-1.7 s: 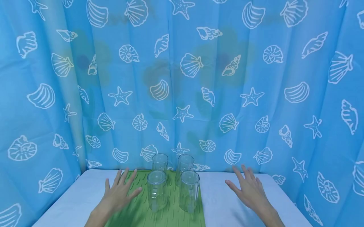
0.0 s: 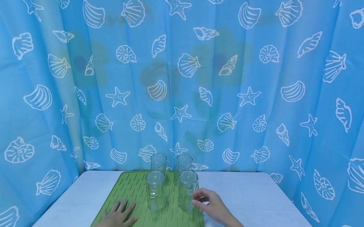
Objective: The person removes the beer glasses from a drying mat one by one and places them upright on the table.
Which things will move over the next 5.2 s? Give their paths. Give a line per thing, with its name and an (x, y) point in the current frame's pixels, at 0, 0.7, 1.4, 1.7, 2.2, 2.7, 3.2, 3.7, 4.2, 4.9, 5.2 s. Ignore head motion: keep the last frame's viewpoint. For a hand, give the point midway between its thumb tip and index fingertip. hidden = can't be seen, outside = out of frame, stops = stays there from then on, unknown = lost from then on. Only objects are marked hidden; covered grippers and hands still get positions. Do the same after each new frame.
clear glass beer mug: (188, 190) (188, 190) (188, 190) (188, 188) (190, 175) (192, 163) (195, 156) stops
right hand: (194, 194) (192, 197) (192, 196) (192, 193) (195, 181) (199, 169) (205, 161) stops

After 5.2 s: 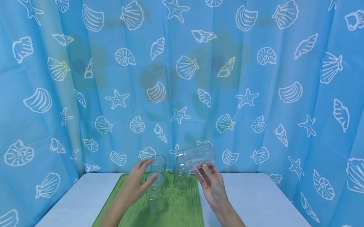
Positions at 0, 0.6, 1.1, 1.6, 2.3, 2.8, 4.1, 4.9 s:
clear glass beer mug: (196, 157) (195, 157) (194, 158) (193, 158) (192, 158) (189, 159) (189, 165) (189, 168)
left hand: (161, 164) (180, 154) (182, 152) (182, 153) (181, 152) (178, 151) (179, 151) (181, 152)
right hand: (206, 162) (206, 162) (204, 162) (202, 163) (201, 163) (205, 162) (211, 158) (198, 160)

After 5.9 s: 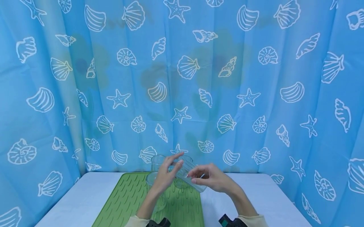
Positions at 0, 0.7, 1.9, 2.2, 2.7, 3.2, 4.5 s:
clear glass beer mug: (189, 173) (189, 174) (189, 167) (191, 165) (198, 162) (201, 160) (206, 169)
left hand: (186, 156) (187, 156) (178, 152) (174, 151) (163, 155) (146, 166) (141, 205)
right hand: (192, 175) (192, 176) (197, 172) (200, 169) (203, 167) (206, 166) (209, 173)

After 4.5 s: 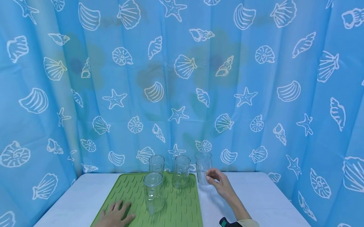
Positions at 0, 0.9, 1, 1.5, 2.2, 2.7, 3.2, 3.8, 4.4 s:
right hand: (207, 172) (209, 174) (209, 174) (209, 174) (209, 175) (211, 174) (212, 171) (205, 167) (192, 172)

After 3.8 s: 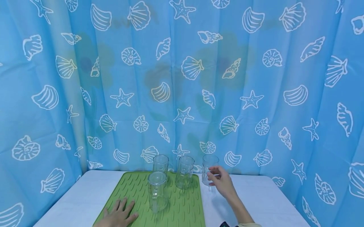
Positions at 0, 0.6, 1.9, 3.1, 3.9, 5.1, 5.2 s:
clear glass beer mug: (158, 191) (158, 191) (158, 191) (158, 191) (158, 190) (169, 175) (171, 174)
right hand: (209, 168) (196, 172) (164, 193) (158, 198) (159, 198) (171, 185) (172, 184)

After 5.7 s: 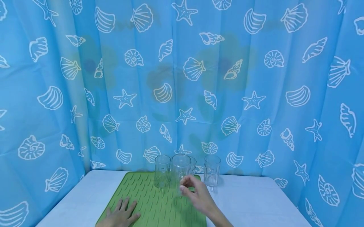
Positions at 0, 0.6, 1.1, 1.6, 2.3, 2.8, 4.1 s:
clear glass beer mug: (181, 173) (186, 172) (189, 170) (191, 170) (193, 163) (193, 163) (196, 162)
left hand: (143, 205) (143, 206) (144, 206) (144, 205) (144, 205) (149, 199) (175, 161)
right hand: (182, 183) (189, 181) (192, 179) (194, 176) (201, 169) (203, 168) (204, 166)

